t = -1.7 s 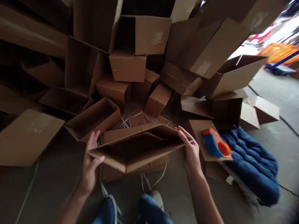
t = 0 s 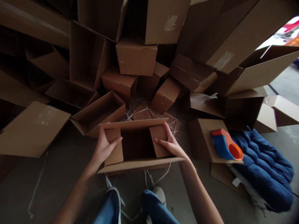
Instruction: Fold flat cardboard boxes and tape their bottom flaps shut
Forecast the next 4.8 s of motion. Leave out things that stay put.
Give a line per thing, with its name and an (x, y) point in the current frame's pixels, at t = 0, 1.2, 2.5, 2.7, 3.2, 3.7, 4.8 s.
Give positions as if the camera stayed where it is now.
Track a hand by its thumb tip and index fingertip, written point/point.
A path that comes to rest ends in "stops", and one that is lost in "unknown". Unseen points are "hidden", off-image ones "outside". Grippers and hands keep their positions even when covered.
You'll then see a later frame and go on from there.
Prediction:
left hand: (122, 135)/(110, 124) (131, 175)/(125, 164) (133, 163)/(125, 169) (133, 163)/(124, 168) (131, 161)/(124, 168) (132, 159)/(124, 166) (132, 159)/(123, 166)
right hand: (155, 138)/(162, 120) (159, 136)/(164, 119) (160, 135)/(160, 122) (161, 135)/(160, 122) (161, 135)/(160, 122) (160, 135)/(160, 122) (168, 131)/(168, 119)

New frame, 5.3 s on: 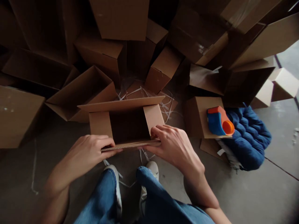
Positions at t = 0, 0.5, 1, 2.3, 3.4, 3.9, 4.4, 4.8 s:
left hand: (119, 147)/(114, 152) (129, 147)/(122, 151) (132, 140)/(120, 150) (130, 119)/(123, 129) (128, 121)/(126, 127) (129, 122)/(126, 130) (127, 121)/(127, 125) (128, 122)/(127, 125)
right hand: (137, 144)/(153, 141) (136, 144)/(155, 142) (136, 139)/(155, 139) (153, 112)/(153, 115) (124, 121)/(126, 98) (122, 123)/(127, 102) (127, 139)/(120, 112) (132, 143)/(127, 118)

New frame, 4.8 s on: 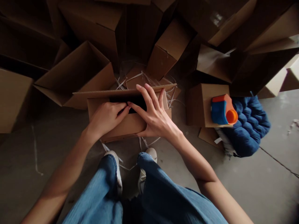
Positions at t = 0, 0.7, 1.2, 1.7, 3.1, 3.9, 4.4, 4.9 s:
right hand: (132, 129)/(127, 103) (133, 130)/(133, 105) (133, 129)/(133, 105) (132, 132)/(132, 102) (132, 135)/(133, 106) (133, 134)/(132, 108) (134, 126)/(130, 108) (146, 117)/(139, 104)

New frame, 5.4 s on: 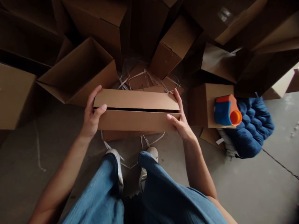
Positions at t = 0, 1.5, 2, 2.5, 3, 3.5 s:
left hand: (108, 106)/(101, 86) (110, 108)/(106, 105) (112, 115)/(106, 106) (114, 115)/(107, 105) (113, 113)/(107, 105) (114, 112)/(106, 105)
right hand: (169, 114)/(174, 89) (170, 106)/(166, 103) (167, 113)/(167, 106) (164, 113)/(168, 106) (165, 111)/(166, 106) (163, 111)/(166, 96)

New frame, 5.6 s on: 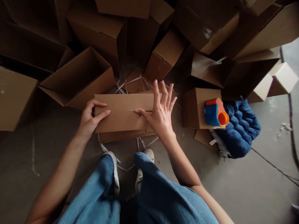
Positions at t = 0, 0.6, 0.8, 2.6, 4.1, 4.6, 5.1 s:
blue and orange tape dispenser: (216, 113) (216, 112) (214, 110) (116, 116) (111, 114) (115, 114) (127, 107)
left hand: (111, 110)/(103, 107) (110, 111)/(103, 108) (110, 111)/(103, 107) (90, 109)/(96, 123) (86, 108)/(86, 124) (88, 106)/(85, 124) (70, 105)/(60, 123)
right hand: (133, 108)/(153, 78) (206, 113)/(216, 114) (211, 110)/(213, 111) (129, 88)/(150, 108) (128, 92)/(150, 110) (131, 94)/(154, 109) (142, 89)/(163, 105)

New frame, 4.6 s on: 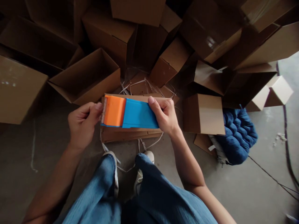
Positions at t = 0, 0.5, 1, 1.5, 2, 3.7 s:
blue and orange tape dispenser: (131, 113) (141, 108) (153, 107) (145, 105) (146, 107) (148, 106)
left hand: (102, 104)/(96, 121) (86, 101)/(74, 118) (68, 102)/(53, 111) (79, 105)/(69, 117) (84, 110)/(76, 119) (107, 113)/(103, 116)
right hand: (148, 95)/(164, 111) (157, 91)/(173, 108) (164, 92)/(181, 109) (153, 89)/(172, 105) (152, 91)/(171, 106) (159, 91)/(175, 105)

